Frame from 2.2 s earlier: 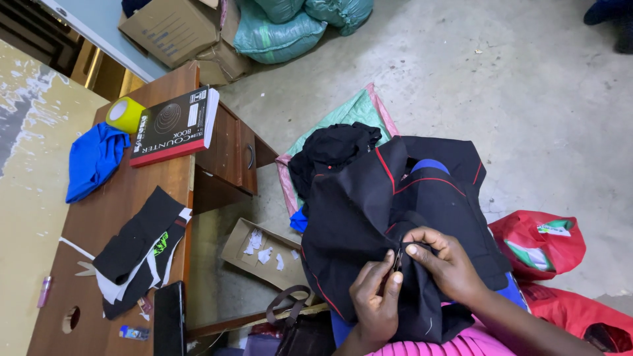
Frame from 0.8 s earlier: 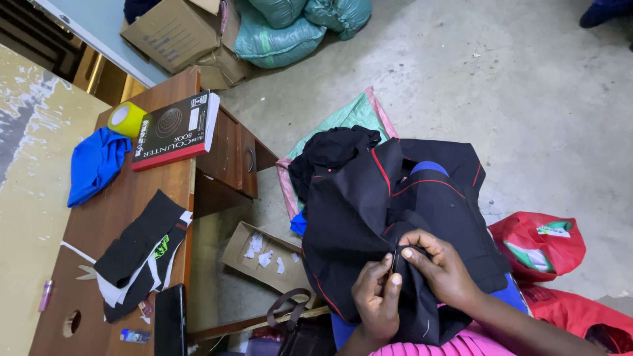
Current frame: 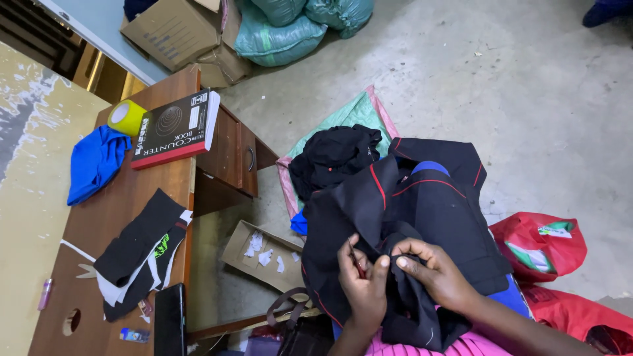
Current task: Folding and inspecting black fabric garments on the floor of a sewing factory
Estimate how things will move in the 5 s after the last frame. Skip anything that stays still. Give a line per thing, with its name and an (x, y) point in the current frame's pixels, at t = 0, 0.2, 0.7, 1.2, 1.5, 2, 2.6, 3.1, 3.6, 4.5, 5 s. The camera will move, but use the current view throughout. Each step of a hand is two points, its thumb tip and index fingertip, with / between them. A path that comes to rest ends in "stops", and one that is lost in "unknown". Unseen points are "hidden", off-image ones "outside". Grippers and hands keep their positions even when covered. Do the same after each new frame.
black garment with red piping: (354, 218) (351, 213) (354, 224) (353, 224) (349, 232) stops
red thread snips: (358, 263) (363, 263) (353, 266) (354, 265) (375, 277) (383, 270) (383, 270) (383, 270) (382, 270) (386, 268) (386, 265)
left hand: (385, 259)/(359, 237) (384, 255)/(365, 229) (369, 261)/(362, 261) (374, 258)/(366, 252) (390, 279)/(387, 264) (397, 274)/(392, 263) (397, 276)/(393, 264) (398, 274)/(393, 264) (393, 276)/(392, 264) (395, 276)/(394, 266) (395, 271)/(395, 263)

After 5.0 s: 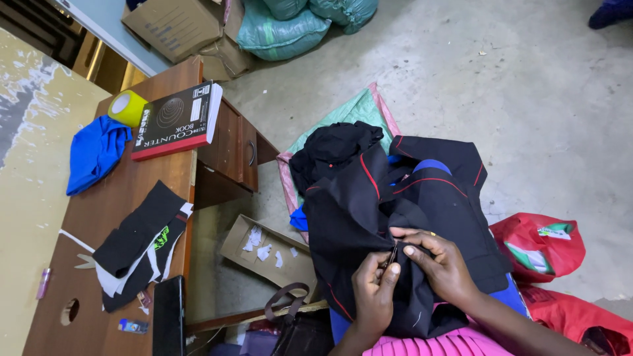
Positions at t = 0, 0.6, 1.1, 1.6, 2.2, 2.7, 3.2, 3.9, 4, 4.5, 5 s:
black garment with red piping: (354, 225) (357, 223) (349, 208) (348, 219) (357, 216) (343, 208) (351, 202) (349, 190) (368, 201) (402, 245) (400, 235)
red thread snips: (390, 261) (386, 255) (370, 257) (341, 262) (251, 294) (151, 331) stops
black fabric scrap: hidden hidden (460, 290) (416, 303) (411, 301) (367, 290) (140, 290) (112, 310) stops
left hand: (398, 267)/(397, 260) (393, 259)/(393, 254) (379, 265)/(371, 254) (348, 263)/(348, 254) (170, 306)/(167, 310) (386, 295)/(369, 254) (160, 285)/(125, 292) (275, 217)/(261, 206) (287, 240)/(284, 228) (300, 319)/(317, 306) (300, 248)/(292, 230)
right hand: (408, 251)/(399, 248) (405, 253)/(395, 250) (454, 230)/(451, 225) (388, 285)/(385, 263) (404, 265)/(399, 265) (366, 231)/(360, 224) (376, 233)/(378, 237) (437, 159)/(420, 139) (480, 158)/(469, 144) (484, 270)/(494, 282) (490, 204)/(483, 182)

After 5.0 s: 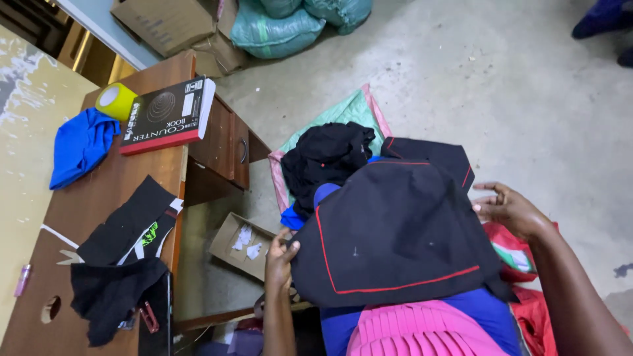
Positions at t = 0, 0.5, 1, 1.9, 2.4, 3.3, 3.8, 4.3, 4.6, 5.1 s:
black garment with red piping: (396, 235) (386, 238) (374, 141) (387, 242) (391, 238) (397, 236) (396, 237) (395, 239) stops
left hand: (297, 247)/(288, 229) (309, 244)/(298, 223) (269, 198)/(261, 186) (303, 270)/(300, 255) (327, 245)/(321, 233) (337, 228)/(339, 228) (350, 236)/(353, 234) (329, 202)/(321, 197) (307, 209)/(301, 206) (293, 257)/(281, 228)
right hand: (482, 207)/(476, 186) (437, 210)/(447, 201) (479, 125)/(487, 105) (458, 243)/(455, 211) (399, 262)/(403, 234) (382, 287)/(359, 278) (382, 285)/(361, 277) (433, 193)/(440, 179) (448, 198)/(456, 182) (485, 232)/(475, 192)

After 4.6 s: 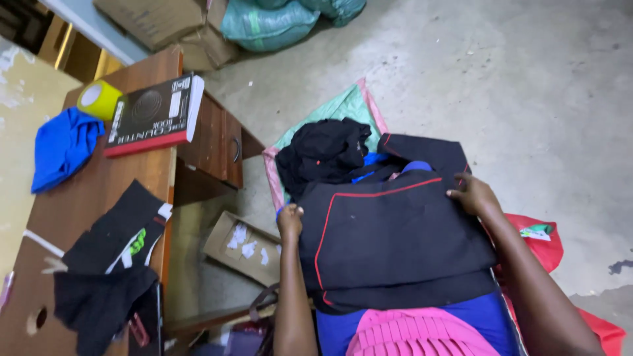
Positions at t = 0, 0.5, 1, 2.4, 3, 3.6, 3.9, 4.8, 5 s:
black garment with red piping: (391, 235) (389, 248) (397, 288) (403, 270) (400, 294) (406, 289) (417, 285) (399, 268) (404, 267)
left hand: (303, 210)/(296, 207) (287, 267)/(274, 236) (284, 335)/(287, 341) (302, 264)/(300, 265) outside/(353, 344) (345, 324)/(346, 295) (335, 267)/(334, 265) (350, 254)/(336, 235) (312, 257)/(304, 251)
right hand: (448, 196)/(455, 179) (488, 239)/(476, 196) (521, 306)/(535, 315) (494, 254)/(494, 251) outside/(486, 338) (489, 331)/(475, 301) (477, 261)/(475, 254) (434, 254)/(433, 230) (479, 245)/(493, 240)

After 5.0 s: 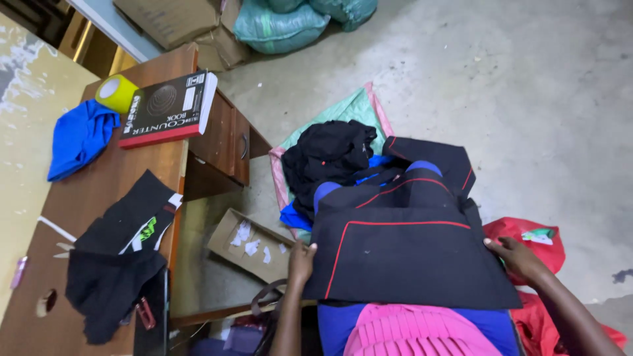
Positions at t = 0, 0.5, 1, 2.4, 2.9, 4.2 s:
black garment with red piping: (405, 259) (413, 264) (414, 258) (411, 264) (398, 265) (401, 273)
left hand: (316, 245)/(307, 240) (366, 248)/(365, 233) (395, 274)/(398, 256) (386, 230)/(386, 221) (359, 266)/(355, 246) (396, 289)/(396, 278)
right hand: (480, 240)/(494, 237) (467, 210)/(467, 227) (469, 194)/(455, 198) (409, 290)/(397, 220) (434, 269)/(420, 242) (417, 291)/(412, 283)

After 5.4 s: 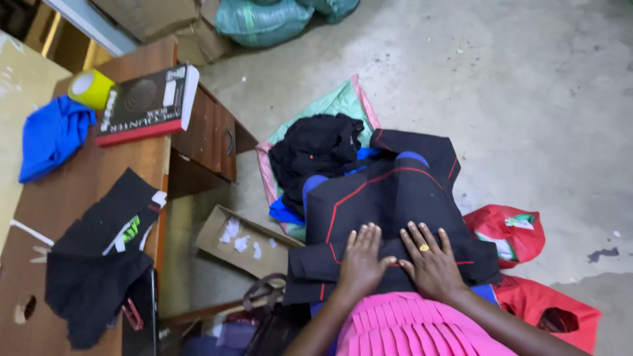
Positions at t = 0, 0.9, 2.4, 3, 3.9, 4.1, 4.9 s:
black garment with red piping: (394, 267) (381, 262) (444, 209) (443, 216) (431, 235) (425, 224) (381, 231)
left hand: (393, 259)/(377, 228) (296, 263)/(290, 241) (416, 189)/(411, 188) (407, 198)/(393, 215) (402, 203)/(391, 215) (402, 207)/(393, 220) (355, 247)/(351, 240)
right hand: (401, 263)/(405, 230) (404, 242)/(396, 214) (397, 260)/(415, 265) (415, 277)/(420, 268) (423, 197)/(416, 178) (447, 193)/(443, 188) (396, 228)/(393, 222)

